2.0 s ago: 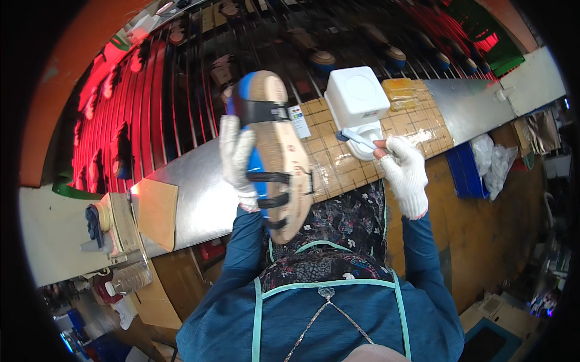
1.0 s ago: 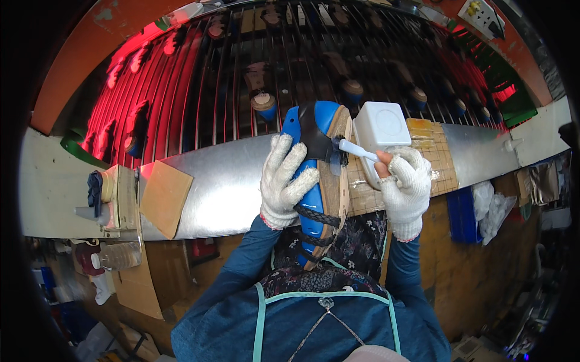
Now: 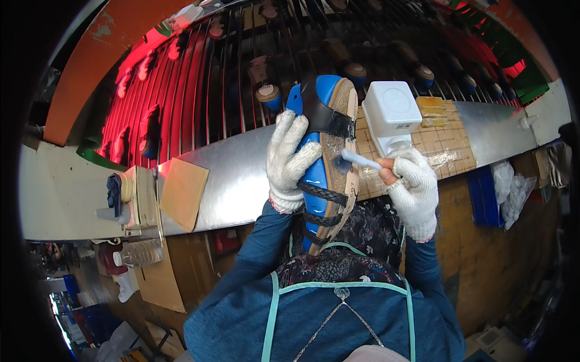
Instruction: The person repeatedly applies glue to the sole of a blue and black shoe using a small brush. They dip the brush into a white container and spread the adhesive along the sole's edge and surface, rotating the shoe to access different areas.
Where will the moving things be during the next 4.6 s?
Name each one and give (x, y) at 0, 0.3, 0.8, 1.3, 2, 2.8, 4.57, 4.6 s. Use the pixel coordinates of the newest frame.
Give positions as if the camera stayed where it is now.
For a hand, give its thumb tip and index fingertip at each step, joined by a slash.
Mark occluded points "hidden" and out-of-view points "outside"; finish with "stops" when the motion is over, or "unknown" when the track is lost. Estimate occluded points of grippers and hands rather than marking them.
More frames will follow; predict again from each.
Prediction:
small pale blue glue brush: (362, 160) (364, 145) (359, 147) (359, 165) (367, 174) (371, 190) (374, 169) (376, 173)
black-strapped sandal on blue last: (328, 163) (332, 164) (328, 159) (321, 146) (326, 138) (323, 142) (325, 131) (325, 132)
left hand: (327, 160)/(320, 146) (325, 162)/(328, 153) (323, 156)/(325, 148) (318, 138)/(313, 126) (325, 136)/(311, 120) (325, 133)/(311, 112) (317, 125)/(308, 99) (317, 126)/(308, 99)
right hand: (380, 175)/(380, 164) (389, 167)/(391, 154) (386, 159)/(386, 146) (380, 175)/(377, 165) (380, 191)/(379, 182) (381, 202)/(378, 195) (390, 185)/(390, 178) (390, 187)/(390, 181)

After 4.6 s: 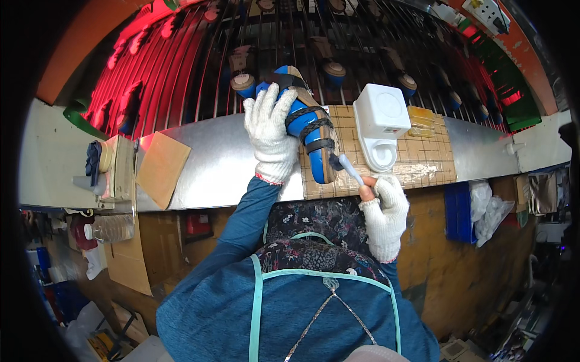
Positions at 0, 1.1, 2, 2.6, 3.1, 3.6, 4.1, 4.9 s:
small pale blue glue brush: (351, 169) (359, 146) (362, 153) (397, 162) (389, 168) (359, 152) (352, 129) (364, 133)
black-strapped sandal on blue last: (306, 124) (329, 128) (339, 161) (308, 154) (309, 155) (334, 162) (325, 161) (337, 159)
left hand: (299, 117)/(294, 90) (319, 130)/(314, 98) (331, 215)/(347, 174) (271, 120)/(310, 126) (273, 122)/(309, 130) (332, 158)/(327, 147) (325, 157)/(321, 143) (331, 138)/(337, 142)
right hand: (364, 185)/(364, 179) (366, 164)/(369, 154) (371, 165)/(373, 153) (406, 179)/(407, 177) (402, 179)/(400, 178) (371, 169)/(375, 160) (366, 146)/(370, 138) (382, 150)/(388, 143)

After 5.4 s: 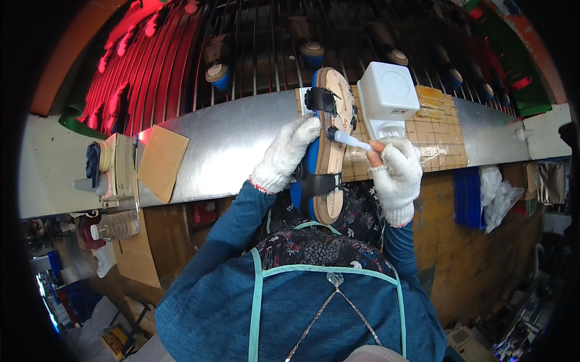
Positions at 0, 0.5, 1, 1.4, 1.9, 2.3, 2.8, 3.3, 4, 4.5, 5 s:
small pale blue glue brush: (353, 141) (343, 160) (341, 180) (363, 101) (347, 138) (350, 172) (345, 156) (349, 161) (333, 157) (335, 165) (318, 173)
black-strapped sandal on blue last: (326, 147) (320, 134) (317, 135) (327, 144) (314, 136) (303, 131) (303, 131) (310, 131) (321, 172) (331, 187) (310, 131)
left hand: (316, 120)/(328, 121) (306, 106)/(320, 103) (304, 102)/(319, 101) (305, 111)/(328, 112) (293, 110)/(311, 108) (293, 106)/(291, 105) (297, 107)/(292, 106) (293, 93)/(307, 98) (322, 162)/(349, 143) (335, 162)/(362, 152) (268, 97)/(317, 95)
right hand: (369, 156)/(373, 147) (362, 173)/(366, 163) (361, 189)/(365, 180) (377, 124)/(380, 117) (358, 153)/(358, 150) (366, 186)/(369, 185) (362, 168)/(368, 165) (366, 173)/(368, 162) (352, 156)/(346, 142) (356, 157)/(353, 147) (350, 174)/(355, 173)

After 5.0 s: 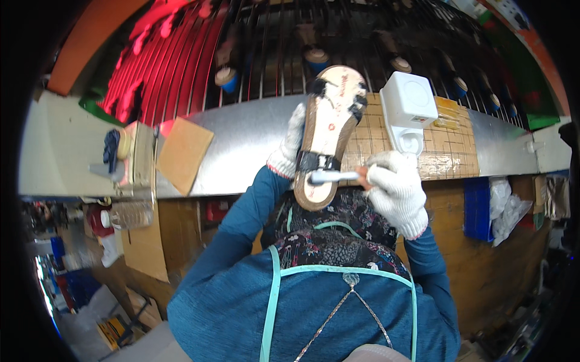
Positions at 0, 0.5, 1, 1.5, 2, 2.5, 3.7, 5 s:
small pale blue glue brush: (335, 176) (319, 129) (373, 125) (368, 127) (364, 127) (417, 177) (423, 159) (396, 110)
black-strapped sandal on blue last: (330, 136) (307, 132) (179, 83) (174, 74) (176, 78) stops
black-strapped sandal on blue last: (226, 66) (226, 66) (226, 66) (226, 66) (226, 66) (217, 80) (290, 127) (358, 147)
left hand: (291, 102)/(337, 103) (266, 114)/(305, 113) (173, 103)/(201, 93) (165, 96)/(180, 90) (165, 85)/(160, 110) (219, 73)/(207, 60) (242, 139)/(250, 100) (352, 151)/(355, 139)
right hand: (365, 179)/(370, 177) (349, 140)/(351, 137) (375, 135)/(365, 131) (371, 134)/(362, 132) (370, 136)/(356, 131) (417, 186)/(407, 175) (435, 172)/(437, 169) (406, 134)/(410, 124)

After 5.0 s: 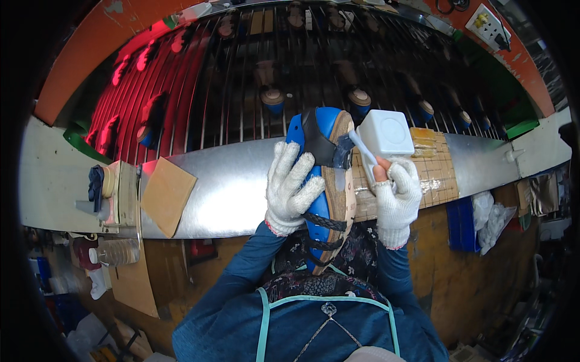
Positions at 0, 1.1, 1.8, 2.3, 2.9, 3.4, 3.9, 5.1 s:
small pale blue glue brush: (362, 148) (362, 170) (365, 171) (364, 160) (354, 181) (360, 192) (360, 178) (351, 194)
black-strapped sandal on blue last: (326, 188) (328, 186) (327, 181) (324, 182) (320, 178) (319, 168) (319, 156) (306, 152)
left hand: (322, 191)/(322, 182) (324, 185)/(327, 172) (322, 180)/(328, 168) (318, 179)/(325, 172) (313, 171)/(319, 161) (315, 162)/(312, 149) (318, 161)/(302, 144) (313, 147)/(298, 130)
right hand: (373, 171)/(377, 160) (384, 180)/(389, 169) (383, 191)/(388, 180) (387, 181)/(394, 168) (375, 191)/(375, 182) (377, 201)/(374, 192) (373, 197)/(371, 191) (365, 209)/(369, 199)

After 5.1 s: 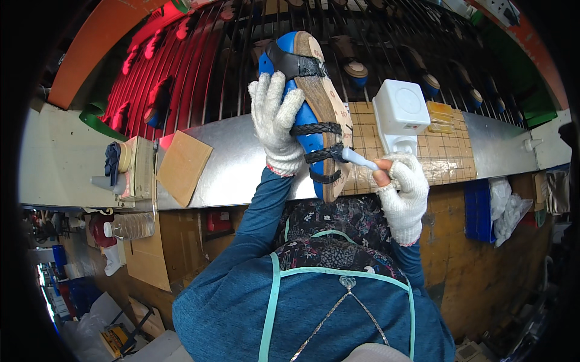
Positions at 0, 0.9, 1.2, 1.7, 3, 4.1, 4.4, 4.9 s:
small pale blue glue brush: (360, 160) (364, 167) (363, 156) (360, 143) (364, 144) (372, 140) (377, 155) (415, 156)
black-strapped sandal on blue last: (313, 115) (316, 119) (314, 120) (312, 118) (322, 114) (350, 156) (355, 172) (325, 163)
left hand: (321, 111)/(303, 93) (314, 112)/(305, 88) (313, 115)/(306, 93) (312, 113)/(303, 90) (309, 114)/(302, 82) (344, 201)/(358, 168) (343, 212)/(358, 185) (296, 136)/(325, 136)
right hand: (374, 176)/(378, 165) (374, 189)/(373, 183) (372, 181)/(375, 174) (373, 168)/(378, 158) (373, 165)/(376, 154) (386, 153)/(387, 142) (393, 164)/(392, 152) (426, 174)/(427, 171)

